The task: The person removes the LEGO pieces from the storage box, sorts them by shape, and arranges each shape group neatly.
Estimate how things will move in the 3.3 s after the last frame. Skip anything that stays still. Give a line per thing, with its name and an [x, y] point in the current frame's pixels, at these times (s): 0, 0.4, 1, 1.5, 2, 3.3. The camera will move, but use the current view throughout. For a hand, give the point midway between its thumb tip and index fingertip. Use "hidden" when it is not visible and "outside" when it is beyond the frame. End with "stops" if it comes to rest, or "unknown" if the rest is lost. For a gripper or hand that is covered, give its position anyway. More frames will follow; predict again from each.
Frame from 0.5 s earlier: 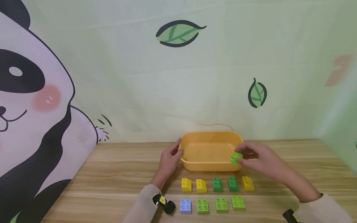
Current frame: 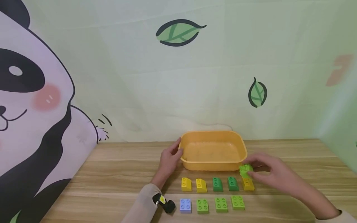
light green square LEGO brick: [246, 170] [252, 180] [256, 192] [253, 199] stops
right hand: [237, 164] [243, 173] [248, 185] [246, 191] [247, 193] [248, 195]

